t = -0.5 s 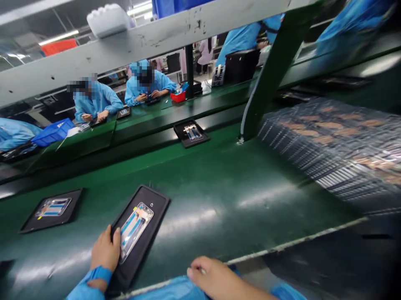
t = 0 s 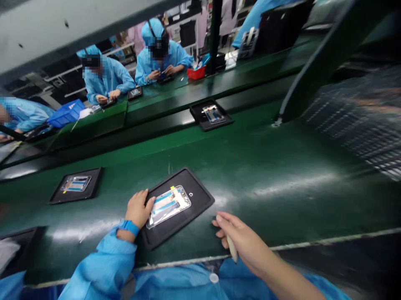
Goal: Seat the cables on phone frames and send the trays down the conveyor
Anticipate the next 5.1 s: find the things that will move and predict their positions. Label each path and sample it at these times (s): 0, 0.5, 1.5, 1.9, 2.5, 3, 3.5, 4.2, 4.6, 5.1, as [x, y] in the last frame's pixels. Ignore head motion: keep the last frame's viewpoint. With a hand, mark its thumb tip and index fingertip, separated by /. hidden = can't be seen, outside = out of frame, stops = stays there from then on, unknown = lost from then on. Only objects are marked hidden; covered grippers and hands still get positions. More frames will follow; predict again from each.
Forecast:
black tray with phone frame: [172, 207] [172, 201] [173, 200] [172, 200] [173, 200] [171, 197] stops
cream plastic stick tool: [231, 246] [195, 202] hidden hidden hidden hidden [194, 222] [189, 197] [186, 198] [187, 194]
left hand: [151, 199]/[146, 191] [155, 193]/[152, 186] [172, 202]/[169, 195] [167, 202]/[168, 200] [167, 203]/[168, 201] [168, 202]/[170, 197] [171, 208]/[175, 207] [176, 203]/[180, 205] stops
right hand: [217, 215]/[212, 213] [187, 199]/[185, 198] [180, 190]/[179, 192] [170, 194]/[172, 196] [170, 194]/[171, 194] [171, 191]/[171, 198] [180, 199]/[181, 203] [194, 193]/[195, 186] [190, 193]/[188, 189] [172, 191]/[174, 199]

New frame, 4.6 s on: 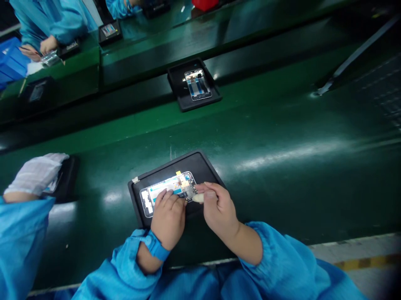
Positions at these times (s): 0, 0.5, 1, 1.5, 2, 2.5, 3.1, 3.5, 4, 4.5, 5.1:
cream plastic stick tool: [199, 198] [199, 193] [198, 187] [190, 178] [189, 178] [190, 176] [190, 174] [188, 177] [187, 177] [187, 177] hidden
left hand: [183, 202]/[187, 201] [181, 204]/[186, 200] [178, 186]/[179, 180] stops
right hand: [204, 192]/[200, 185] [182, 193]/[182, 199] [206, 166]/[198, 172] [195, 161]/[191, 164] [194, 166]/[192, 162] [181, 170]/[176, 171] [196, 158]/[189, 164] [193, 161]/[189, 159] [183, 170]/[176, 169] [191, 161]/[184, 165] [183, 169]/[178, 169]

